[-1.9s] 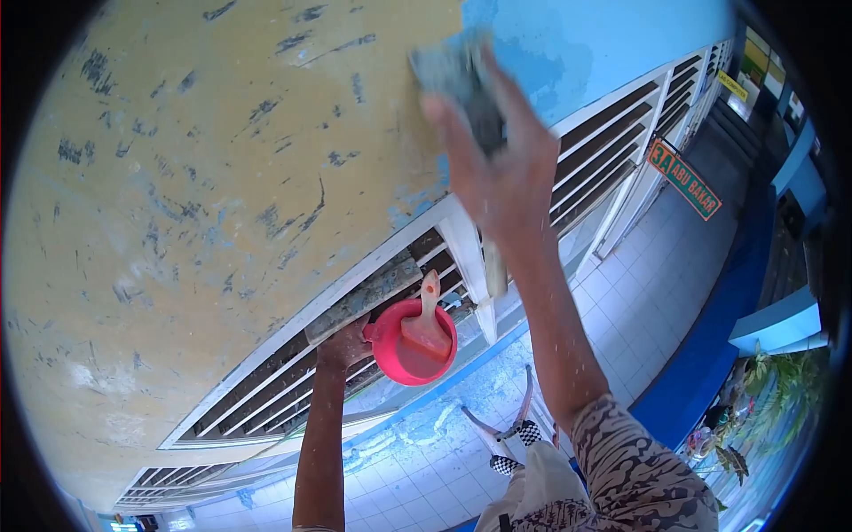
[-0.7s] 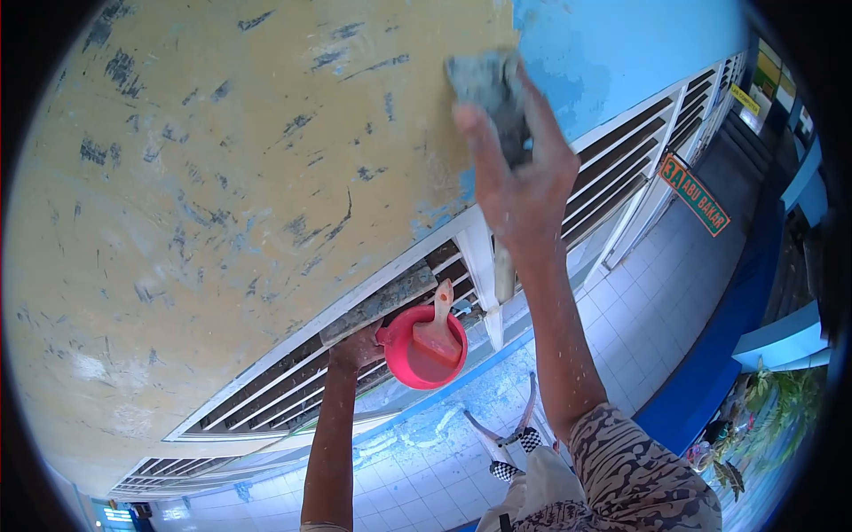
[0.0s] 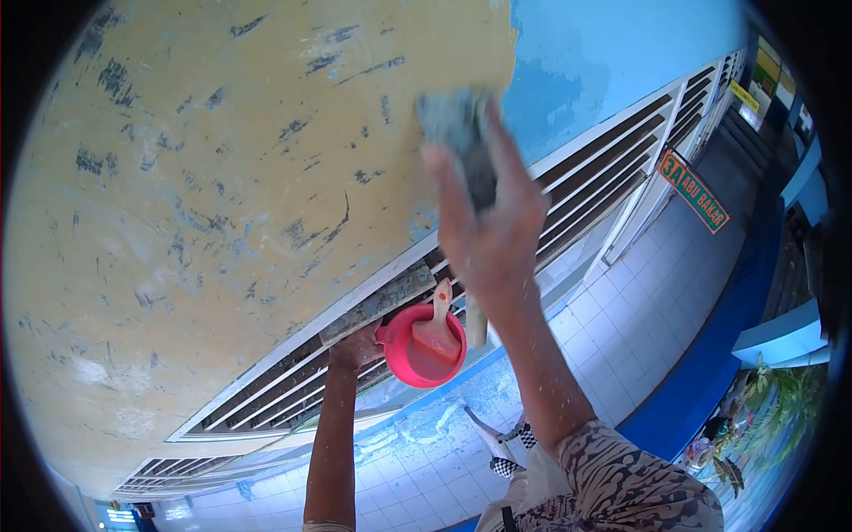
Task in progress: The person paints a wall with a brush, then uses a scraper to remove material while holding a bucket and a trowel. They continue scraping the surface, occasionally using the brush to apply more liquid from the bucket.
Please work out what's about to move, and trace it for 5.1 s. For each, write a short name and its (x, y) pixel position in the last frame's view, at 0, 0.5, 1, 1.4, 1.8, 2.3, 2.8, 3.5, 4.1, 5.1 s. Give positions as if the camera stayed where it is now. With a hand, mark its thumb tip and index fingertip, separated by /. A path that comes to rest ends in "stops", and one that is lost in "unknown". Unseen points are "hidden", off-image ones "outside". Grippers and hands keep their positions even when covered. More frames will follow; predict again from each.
metal scraper with wooden handle: (473, 173) (496, 209) (529, 158) (485, 203) (516, 193) (544, 156) (537, 140) (542, 122) (546, 133) (507, 203)
right hand: (434, 151)/(486, 102) (472, 176)/(514, 146) (509, 111)/(532, 110) (465, 164)/(499, 136) (505, 141)/(522, 127) (516, 109)/(539, 106) (506, 88)/(534, 85) (504, 71)/(525, 78) (519, 82)/(535, 85) (485, 157)/(527, 136)

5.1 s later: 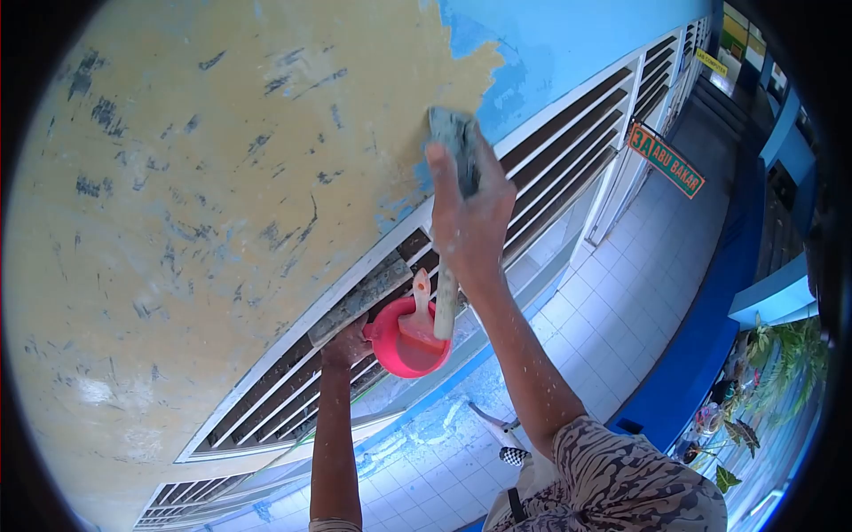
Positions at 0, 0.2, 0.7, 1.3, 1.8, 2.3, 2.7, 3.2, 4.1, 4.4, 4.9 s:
metal scraper with wooden handle: (461, 186) (497, 137) (517, 222) (576, 397) (564, 382) (513, 333) (363, 308) (363, 298) (391, 260) (399, 261) (365, 304)
small pink plastic bucket: (409, 336) (412, 337) (412, 336) hidden hidden (414, 332) (420, 341) stops
right hand: (432, 146)/(474, 122) (473, 104)/(497, 107) (491, 200)/(501, 178) (568, 386)/(573, 377) (561, 395)/(561, 386) (494, 333)/(491, 302) (351, 323)/(366, 293) (346, 312)/(378, 270) (364, 281)/(391, 249) (378, 276)/(399, 246) (347, 311)/(375, 273)

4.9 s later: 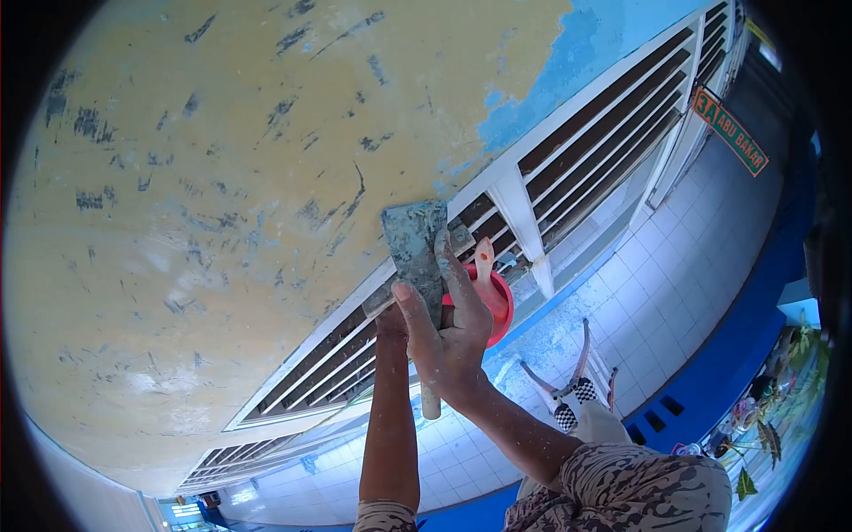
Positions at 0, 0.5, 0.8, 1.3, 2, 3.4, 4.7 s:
metal scraper with wooden handle: (422, 282) (473, 257) (489, 234) (475, 242) (449, 230) (487, 208) (525, 194)
paintbrush with pale handle: (485, 277) (477, 294) (487, 282) (488, 281) (486, 288) (486, 280) (482, 280)
left hand: (438, 342)/(425, 299) (444, 306)/(430, 264) (446, 307)/(425, 263) (446, 310)/(424, 264) (443, 305)/(423, 270) stops
right hand: (402, 291)/(434, 246) (461, 278)/(476, 222) (492, 258)/(482, 200) (470, 261)/(462, 210) (438, 250)/(444, 194) (465, 215)/(488, 168) (511, 173)/(531, 143)

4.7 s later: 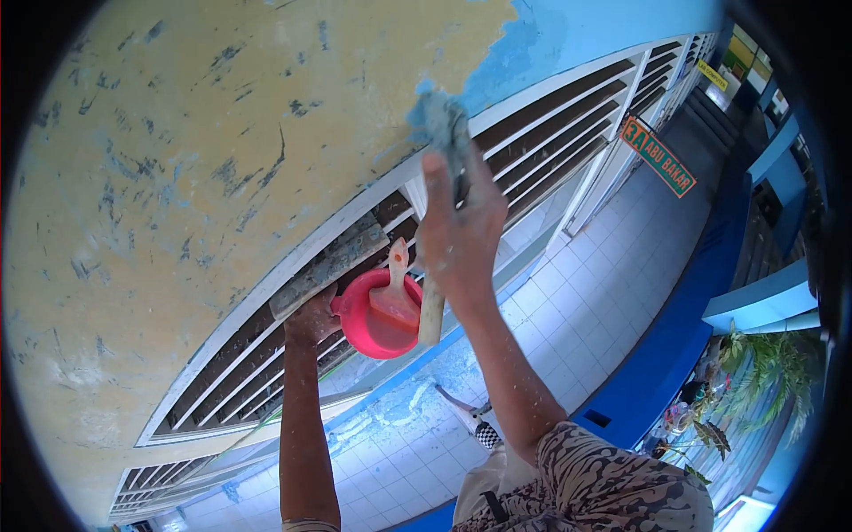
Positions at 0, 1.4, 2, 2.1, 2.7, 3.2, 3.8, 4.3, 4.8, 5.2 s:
metal scraper with wooden handle: (446, 180) (480, 158) (512, 147) (497, 156) (499, 157) (470, 171) (470, 163) (473, 157) (492, 139) (446, 191)
right hand: (434, 154)/(456, 134) (479, 109)/(487, 106) (519, 93)/(510, 97) (503, 103)/(496, 105) (506, 101)/(507, 96) (457, 137)/(474, 111) (452, 131)/(486, 101) (453, 133)/(475, 115) (491, 88)/(489, 96) (435, 156)/(449, 133)

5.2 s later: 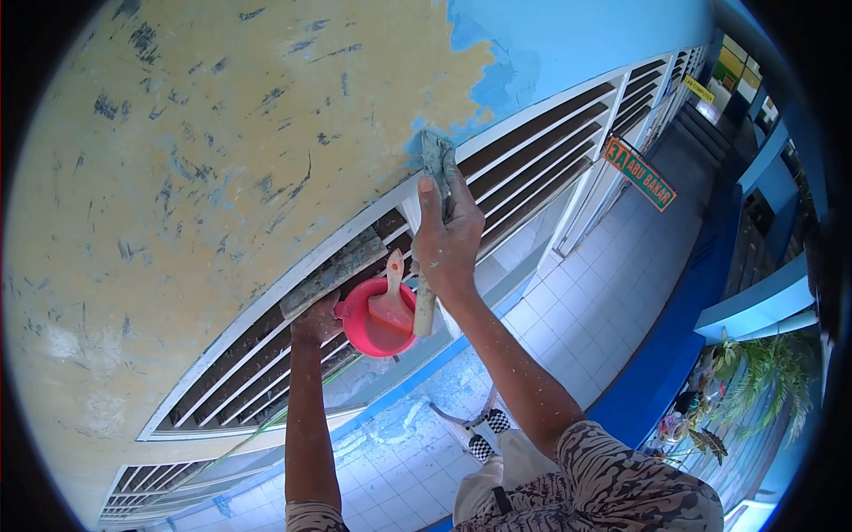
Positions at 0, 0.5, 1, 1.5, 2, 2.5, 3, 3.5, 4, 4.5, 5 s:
metal scraper with wooden handle: (435, 206) (465, 184) (459, 186) (450, 195) (481, 186) (571, 406) (552, 389) (496, 382) (452, 386) (449, 385) (435, 381)
small pink plastic bucket: (381, 317) (382, 316) (382, 317) (381, 317) (381, 315) (384, 313) (388, 341) (397, 429) (399, 459) (425, 451) (493, 490)
paintbrush with pale handle: (393, 294) (394, 294) (394, 295) (393, 295) (392, 294) (394, 292) (395, 319) (391, 410) (390, 445) (424, 430) (507, 472)
left hand: (354, 318)/(337, 287) (355, 316)/(336, 285) (354, 319)/(336, 283) (354, 316)/(337, 283) (354, 317)/(336, 291) (350, 314)/(334, 290) (347, 343)/(335, 332) (369, 452)/(363, 458) (380, 483)/(377, 495) (381, 467)/(371, 472) (439, 486)/(433, 458)
right hand: (427, 179)/(438, 160) (465, 146)/(458, 156) (457, 154)/(455, 150) (446, 160)/(449, 153) (473, 163)/(482, 155) (563, 397)/(565, 403) (550, 387)/(549, 384) (498, 395)/(491, 386) (457, 406)/(451, 395) (458, 401)/(457, 401) (434, 392)/(424, 374)

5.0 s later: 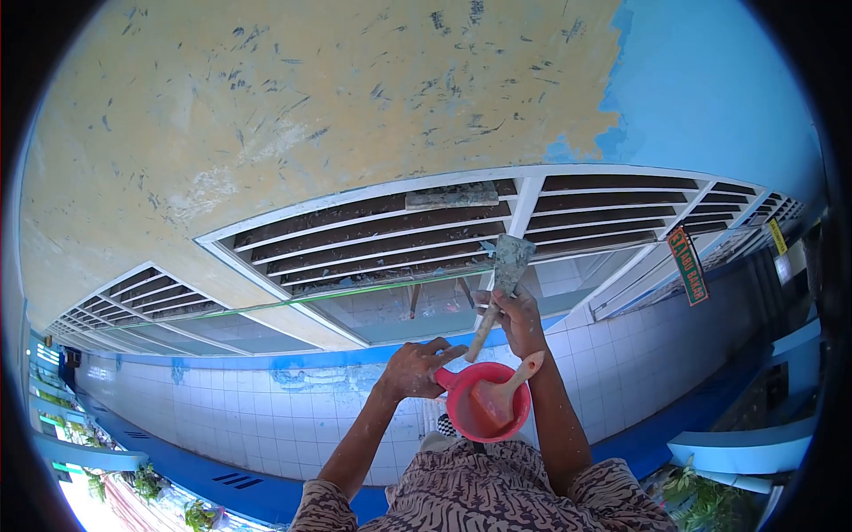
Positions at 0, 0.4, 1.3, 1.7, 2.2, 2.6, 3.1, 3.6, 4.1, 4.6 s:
metal scraper with wooden handle: (501, 286) (470, 305) (474, 332) (483, 329) (544, 318) (485, 307) (457, 319) (441, 330) (429, 310) (438, 293)
small pink plastic bucket: (487, 402) (490, 414) (481, 410) (485, 406) (481, 398) (491, 403) (482, 376) (478, 355) (471, 338) (474, 334)
paintbrush with pale handle: (505, 391) (504, 397) (496, 389) (500, 386) (493, 377) (500, 382) (491, 356) (474, 365) (503, 347) (505, 349)
left hand: (448, 382)/(462, 350) (456, 392)/(475, 364) (443, 391)/(457, 378) (450, 389)/(462, 374) (443, 387)/(454, 367) (453, 389)/(467, 364) (436, 372)/(447, 357) (438, 359)/(443, 346) (427, 344)/(434, 326) (431, 338)/(438, 322)
right hand: (499, 288)/(492, 282) (471, 310)/(461, 299) (515, 315)/(512, 304) (497, 322)/(476, 325) (553, 305)/(548, 303) (490, 303)/(485, 303) (518, 305)/(485, 316) (474, 373)/(477, 360) (494, 353)/(504, 343) (493, 353)/(504, 346)

